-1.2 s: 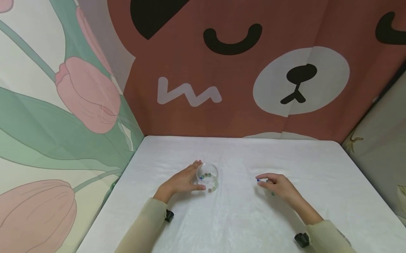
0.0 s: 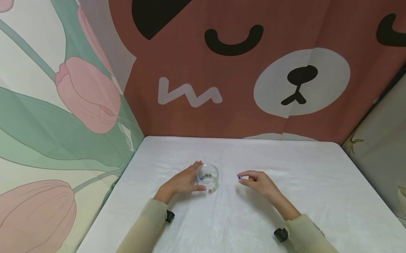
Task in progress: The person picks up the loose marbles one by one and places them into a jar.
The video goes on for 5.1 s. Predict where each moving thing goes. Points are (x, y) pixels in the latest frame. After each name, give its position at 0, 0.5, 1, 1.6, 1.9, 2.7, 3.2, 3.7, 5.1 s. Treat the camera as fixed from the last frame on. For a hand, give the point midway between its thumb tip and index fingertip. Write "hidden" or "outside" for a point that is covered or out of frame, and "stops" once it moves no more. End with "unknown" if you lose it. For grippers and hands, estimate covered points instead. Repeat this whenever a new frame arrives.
blue glass marble: (239, 178) (234, 176) (227, 174) (220, 172) (217, 171) (209, 172) (208, 175) (206, 178) (206, 178)
right hand: (241, 179) (234, 178) (228, 176) (221, 173) (217, 172) (210, 174) (209, 174) (209, 173) (238, 175)

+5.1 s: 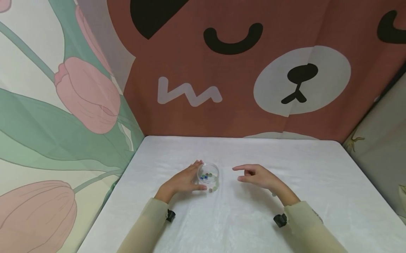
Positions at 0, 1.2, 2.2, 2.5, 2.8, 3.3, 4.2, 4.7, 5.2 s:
dark teal glass marble: (268, 182) (268, 182) (268, 182) (268, 182) (268, 182) (268, 181) (267, 178) (262, 178) (257, 179)
right hand: (238, 175) (262, 174) (270, 180) (270, 182) (270, 183) (270, 183) (269, 181) (264, 181) (259, 180)

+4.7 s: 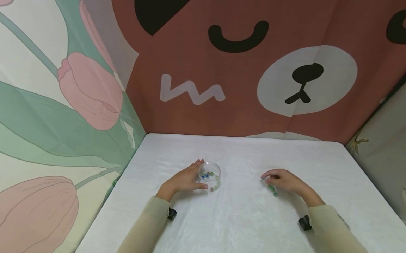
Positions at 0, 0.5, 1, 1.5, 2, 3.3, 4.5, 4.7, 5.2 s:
dark teal glass marble: (264, 179) (259, 179) (251, 179) (242, 178) (236, 177) (221, 173) (213, 171) hidden hidden
right hand: (266, 181) (261, 180) (253, 180) (243, 180) (237, 179) (222, 173) (214, 171) stops

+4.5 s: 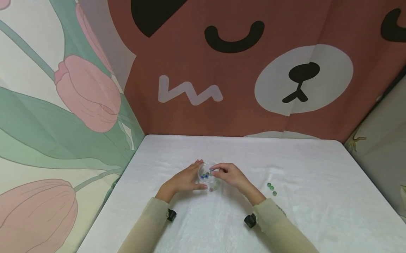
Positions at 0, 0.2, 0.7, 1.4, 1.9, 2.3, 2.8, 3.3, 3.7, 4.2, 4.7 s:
right hand: (213, 171) (213, 170) (214, 170) (235, 172) (244, 175) (254, 178) (265, 183) (271, 188) (273, 190) (275, 195) (275, 194)

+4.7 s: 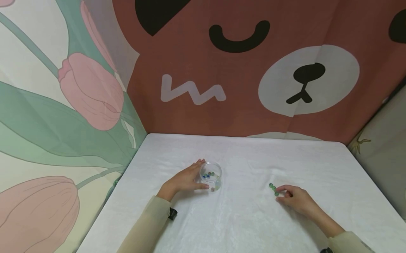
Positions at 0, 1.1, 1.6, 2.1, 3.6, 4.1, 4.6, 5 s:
gray-green glass marble: (277, 194) (268, 192) (261, 189) (253, 186) (233, 177) (225, 172) (217, 169) (213, 170)
right hand: (278, 196) (269, 192) (262, 190) (253, 187) (233, 178) (225, 173) (217, 171) (213, 172)

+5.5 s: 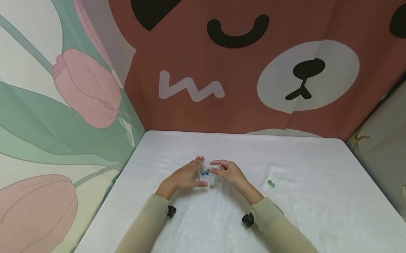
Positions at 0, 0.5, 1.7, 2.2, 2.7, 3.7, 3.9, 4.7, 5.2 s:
right hand: (212, 168) (216, 167) (253, 176) (263, 179) (270, 179) (275, 184) stops

